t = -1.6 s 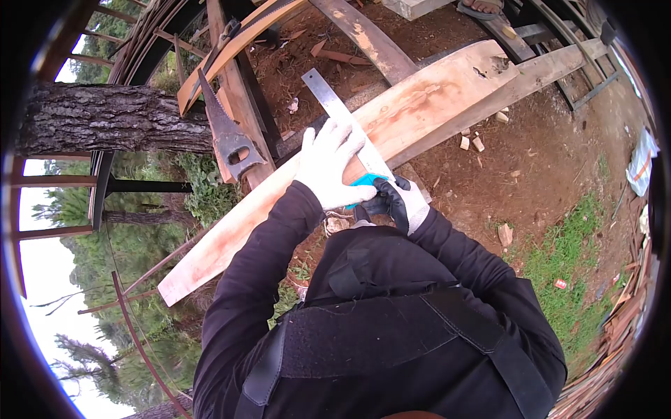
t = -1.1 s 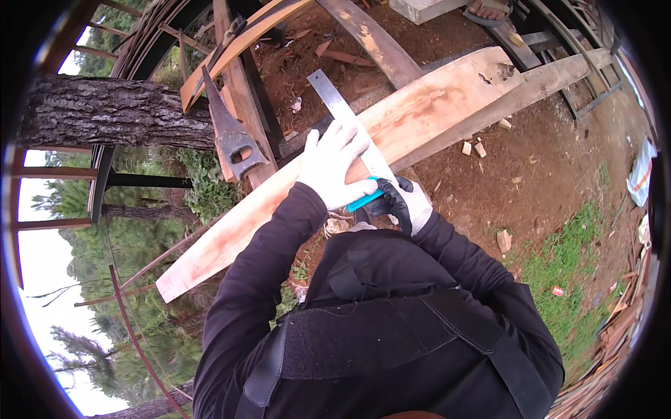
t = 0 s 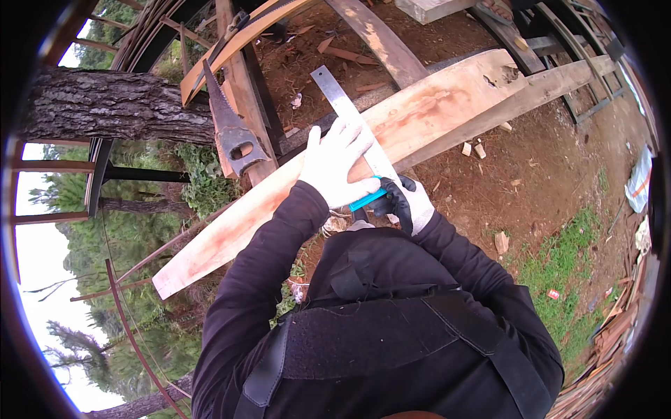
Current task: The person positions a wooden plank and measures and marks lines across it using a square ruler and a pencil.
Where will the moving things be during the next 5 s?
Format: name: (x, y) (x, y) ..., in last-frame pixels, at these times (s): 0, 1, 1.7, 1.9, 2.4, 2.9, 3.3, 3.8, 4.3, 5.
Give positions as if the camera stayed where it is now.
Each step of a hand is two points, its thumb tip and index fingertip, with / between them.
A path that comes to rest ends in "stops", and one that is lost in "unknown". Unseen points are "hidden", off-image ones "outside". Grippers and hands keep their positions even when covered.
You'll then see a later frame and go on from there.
green pencil: hidden (419, 185) (372, 120) (372, 118) (365, 121) (368, 120) (367, 124) (409, 156) (385, 146) (363, 108)
left hand: (369, 183)/(367, 137) (359, 160)/(363, 140) stops
right hand: (384, 177)/(374, 181) (422, 199)/(413, 188) (375, 128)/(368, 112) (375, 127)/(368, 111) (372, 130)/(369, 119) (368, 125)/(372, 122) (370, 129)/(374, 128) (411, 163)/(408, 149) (381, 144)/(387, 138) (365, 113)/(365, 104)

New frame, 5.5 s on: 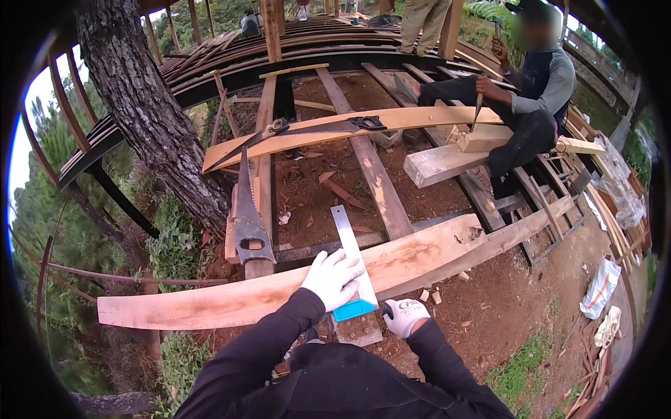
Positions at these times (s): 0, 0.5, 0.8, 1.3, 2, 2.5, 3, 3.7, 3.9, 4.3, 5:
long wooden plank: (302, 289) (302, 289) (302, 289) (302, 289) (287, 304) (303, 312) (289, 311) (300, 307) (302, 307) (304, 302) (316, 293)
steel square ruler with blue handle: (354, 260) (355, 263) (354, 265) (413, 213) (388, 203) (378, 202) (368, 201) (399, 201) (409, 199) (390, 196) (437, 200)
left hand: (354, 287)/(360, 273) (355, 288)/(360, 275) (354, 290)/(358, 274) (340, 288)/(344, 281) (208, 282)/(215, 297) (207, 299)/(202, 303) (199, 311)/(207, 303) (210, 308)/(214, 292) (212, 309)/(215, 291) (215, 309)/(216, 289) (231, 312)/(225, 282)
right hand: (386, 319)/(386, 315) (361, 308)/(352, 316) (361, 305)/(352, 315) (383, 264)/(375, 263) (369, 254)/(368, 250) (365, 258)/(366, 250) (361, 260)/(363, 252) (384, 258)/(386, 250) (390, 258)/(391, 250) (390, 254)/(396, 244) (420, 256)/(421, 250)

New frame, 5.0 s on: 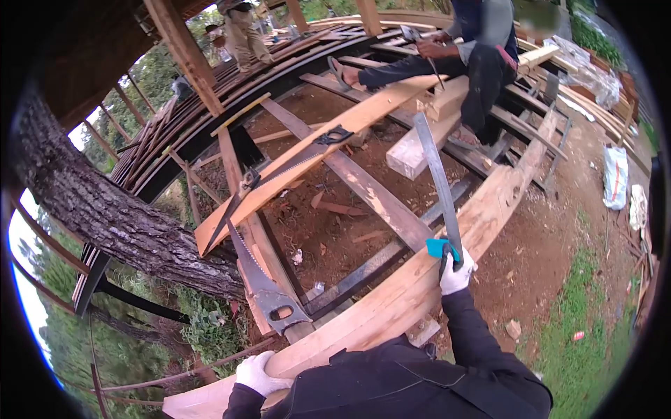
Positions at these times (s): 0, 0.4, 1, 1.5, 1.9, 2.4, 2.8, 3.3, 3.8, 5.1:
long wooden plank: (362, 323) (375, 328) (354, 328) (345, 324) (340, 332) (347, 338) (340, 343) (339, 345) (339, 343) (334, 337)
steel square ruler with blue handle: (441, 189) (472, 199) (480, 193) (479, 187) (475, 186) (479, 195) stops
left hand: (293, 383)/(273, 357) (290, 383)/(271, 361) (302, 381)/(281, 361) (302, 370)/(279, 345) (301, 375)/(280, 347) (306, 381)/(280, 354) (309, 382)/(279, 355) (312, 379)/(278, 356) (312, 380)/(278, 357) (384, 319)/(355, 280)
right hand: (448, 252)/(447, 245) (466, 260)/(464, 251) (470, 249)/(463, 243) (472, 233)/(464, 230) (470, 230)/(463, 234) (474, 235)/(465, 238) stops

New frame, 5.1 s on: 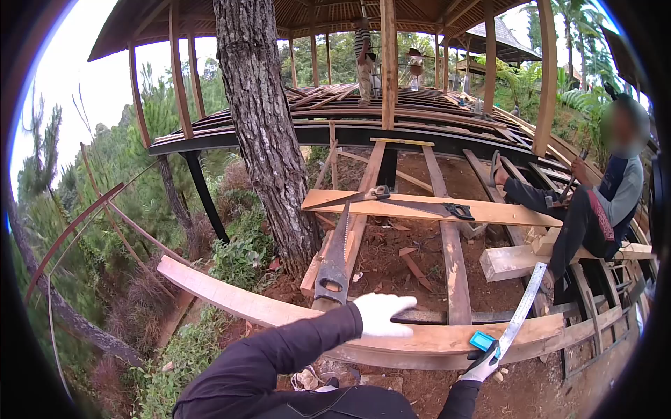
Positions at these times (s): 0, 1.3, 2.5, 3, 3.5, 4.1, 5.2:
left hand: (408, 329)/(411, 294) (405, 353)/(413, 321) stops

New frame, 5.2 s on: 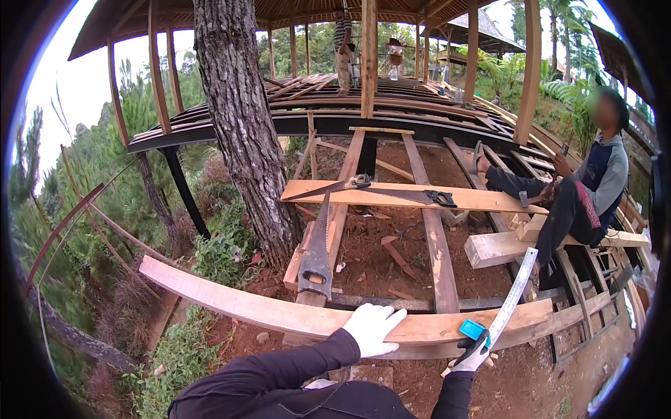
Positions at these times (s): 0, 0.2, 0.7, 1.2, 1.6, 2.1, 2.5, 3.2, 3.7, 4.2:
long wooden plank: (333, 324) (333, 324) (333, 324) (335, 323) (335, 323) (352, 327) (399, 328) (416, 330) (439, 333) (436, 333)
steel square ruler with blue handle: (514, 296) (513, 297) (514, 297) (513, 296) (514, 295) (516, 314) (524, 346) (498, 418) outside outside
right hand: (487, 330)/(478, 328) (487, 330)/(478, 327) (487, 329)/(479, 327) (486, 330)/(478, 327) (488, 329)/(479, 327) (489, 340)/(480, 337) (502, 382)/(493, 375) outside outside outside

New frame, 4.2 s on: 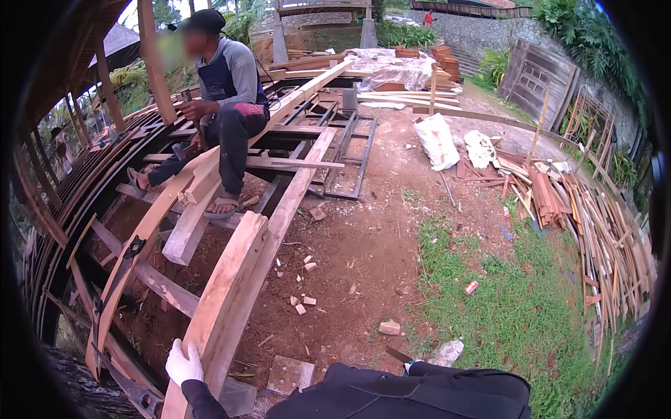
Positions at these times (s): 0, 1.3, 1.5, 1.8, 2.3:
long wooden plank: (199, 344) (192, 362) (184, 383) stops
steel square ruler with blue handle: (399, 356) (373, 343) (372, 336) (365, 343) (367, 344)
right hand: (399, 368)/(405, 368) (385, 358)/(393, 359) (388, 361)/(384, 349) (372, 351)/(375, 341) (368, 351)/(374, 344)

